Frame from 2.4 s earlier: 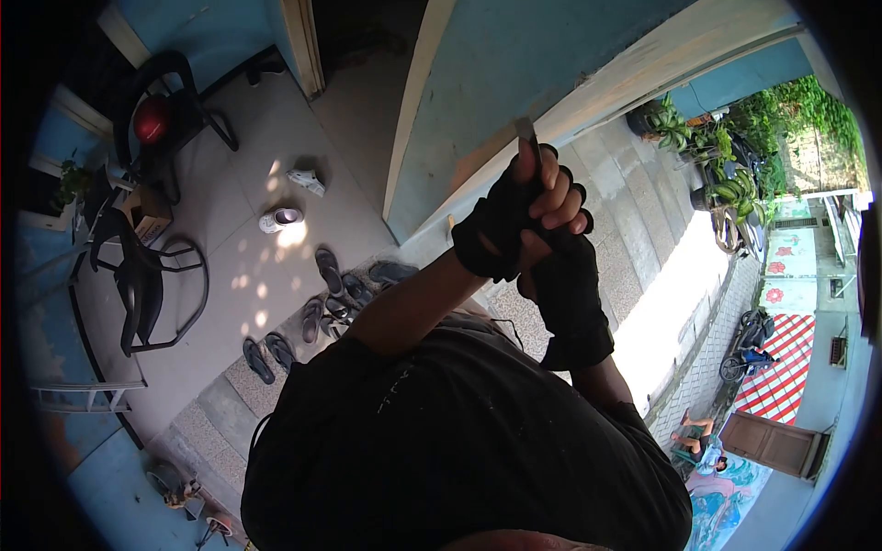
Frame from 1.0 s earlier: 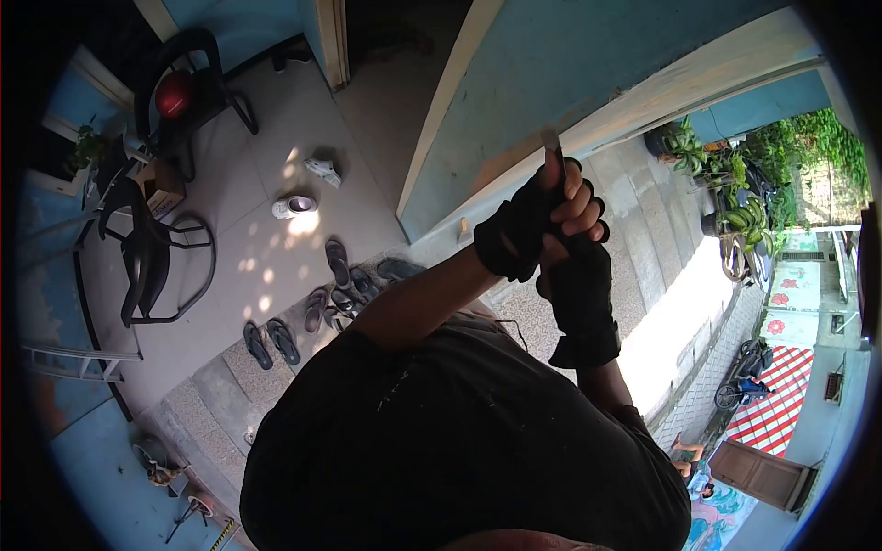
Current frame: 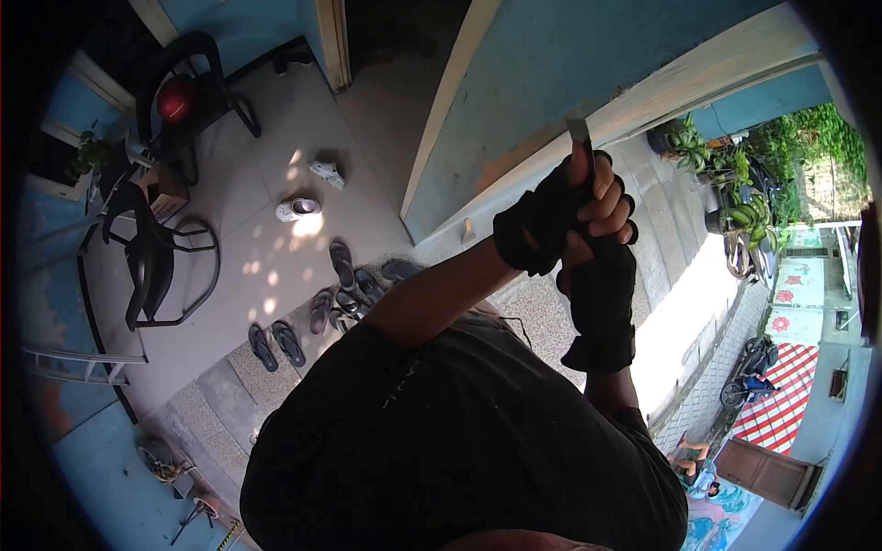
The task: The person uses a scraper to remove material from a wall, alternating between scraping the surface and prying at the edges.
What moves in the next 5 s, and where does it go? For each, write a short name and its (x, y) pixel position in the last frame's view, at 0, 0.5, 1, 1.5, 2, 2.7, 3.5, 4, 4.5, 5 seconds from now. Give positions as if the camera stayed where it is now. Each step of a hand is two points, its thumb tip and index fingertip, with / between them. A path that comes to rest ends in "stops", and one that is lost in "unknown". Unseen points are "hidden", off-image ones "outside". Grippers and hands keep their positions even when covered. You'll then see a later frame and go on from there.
metal paint scraper: (586, 163) (589, 159) (602, 148) (601, 143) (599, 150) (574, 159) (549, 169) (562, 168) (568, 161) (585, 143)
left hand: (570, 143)/(598, 194) (576, 138)/(603, 190) (587, 127)/(613, 186) (583, 127)/(611, 183) (582, 134)/(609, 192) (563, 144)/(587, 194) (540, 155)/(562, 199) (552, 155)/(576, 204) (557, 142)/(584, 190) (571, 124)/(599, 176)
right hand: (572, 236)/(576, 218) (572, 236)/(576, 218) (577, 229)/(586, 208) (579, 221)/(582, 205) (576, 229)/(581, 209) (558, 237)/(562, 220) (542, 239)/(543, 220) (553, 241)/(556, 220) (559, 231)/(560, 216) (573, 218)/(575, 198)

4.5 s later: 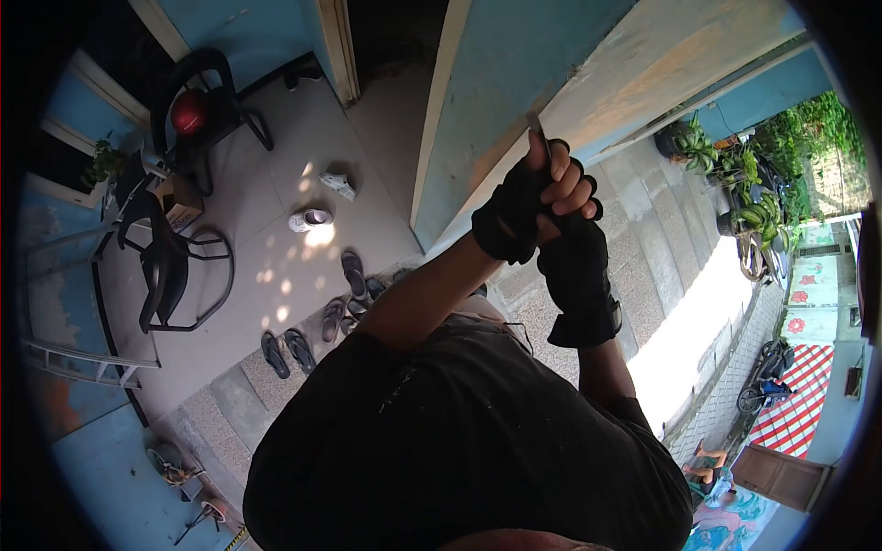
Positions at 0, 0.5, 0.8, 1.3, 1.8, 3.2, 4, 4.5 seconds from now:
metal paint scraper: (543, 149) (554, 128) (534, 142) (537, 142) (514, 160) (515, 211) (511, 269) (501, 269)
left hand: (530, 131)/(557, 173) (538, 111)/(567, 156) (522, 127)/(543, 172) (523, 128)/(544, 170) (502, 147)/(521, 180) (451, 224)/(457, 226) (524, 269)/(527, 253) (514, 268)/(517, 254)
right hand: (542, 218)/(542, 204) (550, 203)/(552, 183) (530, 217)/(531, 197) (534, 214)/(537, 192) (510, 227)/(512, 203) (514, 224)/(500, 216) (529, 303)/(521, 275) (536, 306)/(512, 285)

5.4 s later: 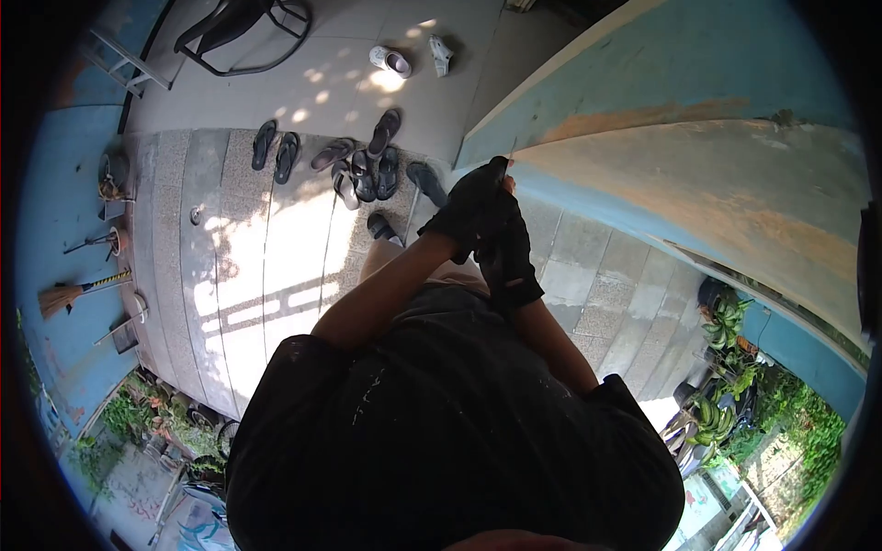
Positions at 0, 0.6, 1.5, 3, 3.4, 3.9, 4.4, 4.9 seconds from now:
metal paint scraper: (507, 176) (523, 158) (519, 170) (545, 172) (540, 169) (543, 166) (543, 169) (547, 173)
left hand: (509, 181)/(509, 167) (522, 182)/(520, 157) (526, 176)/(529, 167) (524, 156)/(527, 184) (526, 158)/(523, 184) (526, 154)/(523, 175) (523, 157)/(520, 179) (525, 159)/(522, 184)
right hand: (511, 196)/(493, 196) (473, 212)/(481, 179) (505, 208)/(499, 204) (498, 232)/(522, 226) (493, 212)/(510, 202) (502, 214)/(513, 209) (505, 215)/(520, 209) (503, 217)/(519, 217)

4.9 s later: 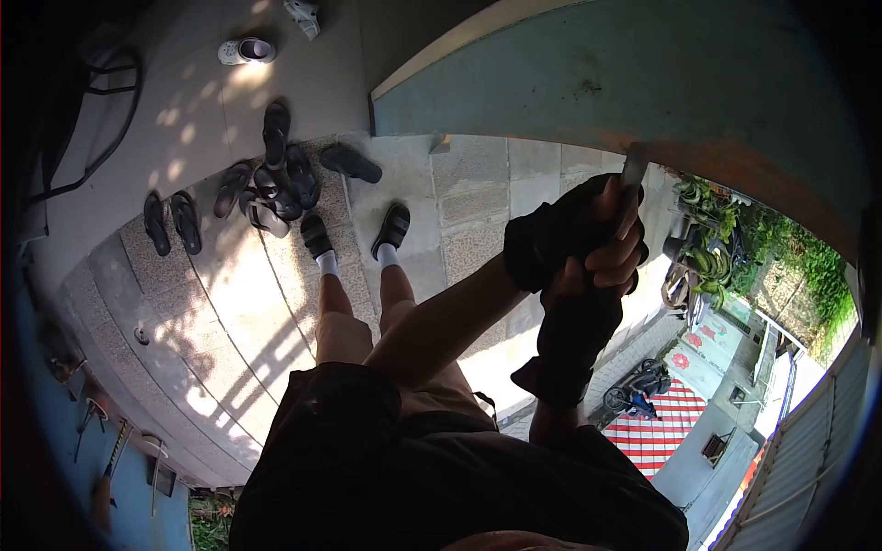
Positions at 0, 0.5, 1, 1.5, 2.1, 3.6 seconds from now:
metal paint scraper: (628, 187) (602, 179) (567, 174) (559, 153) (604, 157) (641, 162)
left hand: (599, 175)/(617, 231) (574, 170)/(594, 219) (586, 209)/(586, 212) (569, 204)/(566, 207) (602, 191)/(588, 181) (640, 233)/(630, 218)
right hand: (568, 261)/(582, 247) (548, 257)/(560, 243) (533, 252)/(535, 224) (528, 258)/(548, 222) (529, 273)/(560, 229) (573, 270)/(589, 236)

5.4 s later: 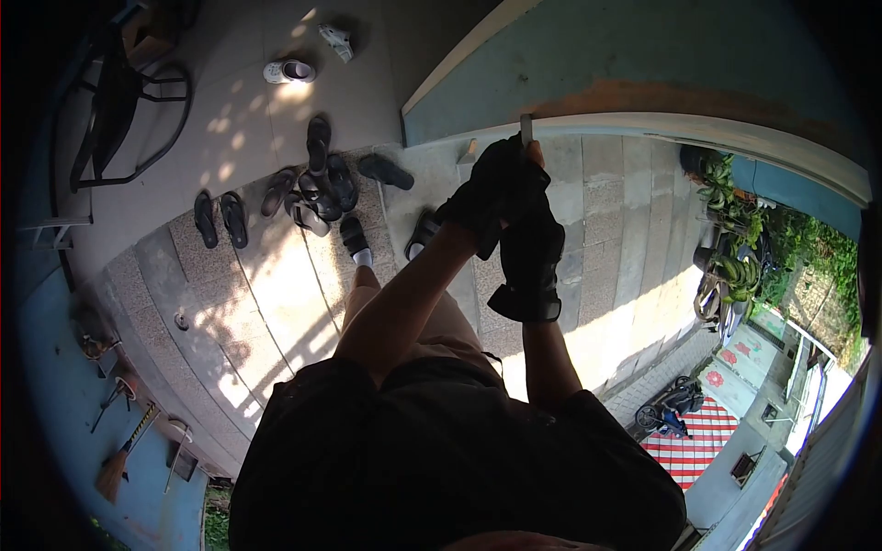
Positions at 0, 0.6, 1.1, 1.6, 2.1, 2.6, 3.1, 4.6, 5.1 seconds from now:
metal paint scraper: (526, 141) (498, 138) (542, 185) (516, 142) (518, 141) (521, 137) (478, 138) (495, 130) (496, 138)
left hand: (536, 148)/(530, 170) (519, 151)/(509, 167) (550, 198)/(541, 205) (516, 160)/(506, 148) (502, 160)/(498, 155) (514, 168)/(511, 162) (485, 151)/(474, 152) (505, 144)/(499, 137) (510, 147)/(502, 147)
right hand: (494, 211)/(495, 200) (486, 212)/(486, 201) (522, 245)/(524, 233) (483, 230)/(489, 212) (468, 214)/(480, 199) (465, 221)/(487, 199) (456, 200)/(474, 177) (481, 210)/(494, 184) (480, 216)/(489, 193)

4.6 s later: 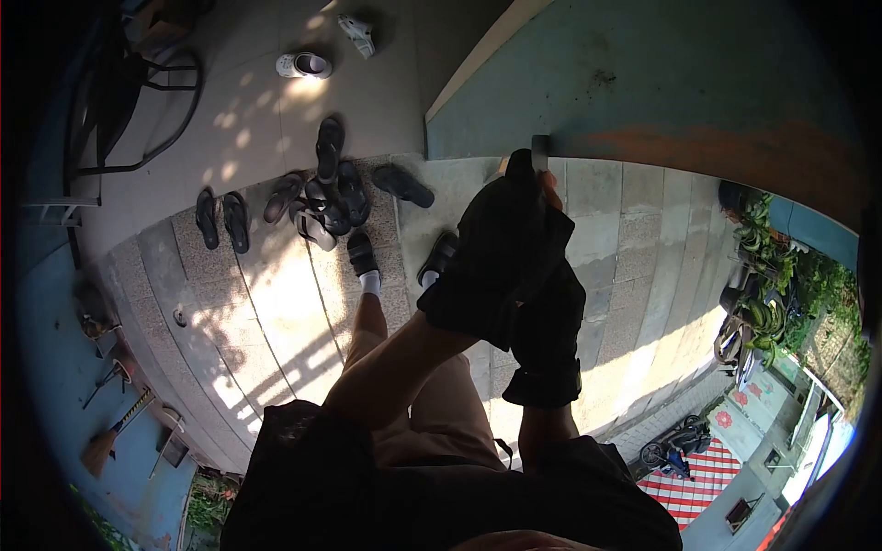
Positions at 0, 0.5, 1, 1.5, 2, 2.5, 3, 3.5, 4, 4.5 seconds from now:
metal paint scraper: (540, 163) (540, 175) (537, 164) (548, 171) (564, 162) (537, 156) (577, 173) (607, 183) (557, 173) (459, 221)
left hand: (555, 189)/(546, 174) (562, 196)/(549, 193) (555, 192)/(537, 183) (568, 211)/(547, 198) (557, 224)/(537, 212) (544, 200)/(527, 190) (556, 220)/(539, 210) (556, 207)/(540, 198) (552, 211)/(534, 215) (458, 237)/(452, 238)
right hand: (505, 285)/(529, 246) (502, 289)/(520, 257) (513, 269)/(524, 250) (500, 289)/(528, 255) (496, 285)/(521, 257) (509, 276)/(518, 245) (514, 301)/(547, 266) (504, 302)/(526, 269) (498, 284)/(520, 256) (451, 268)/(464, 234)

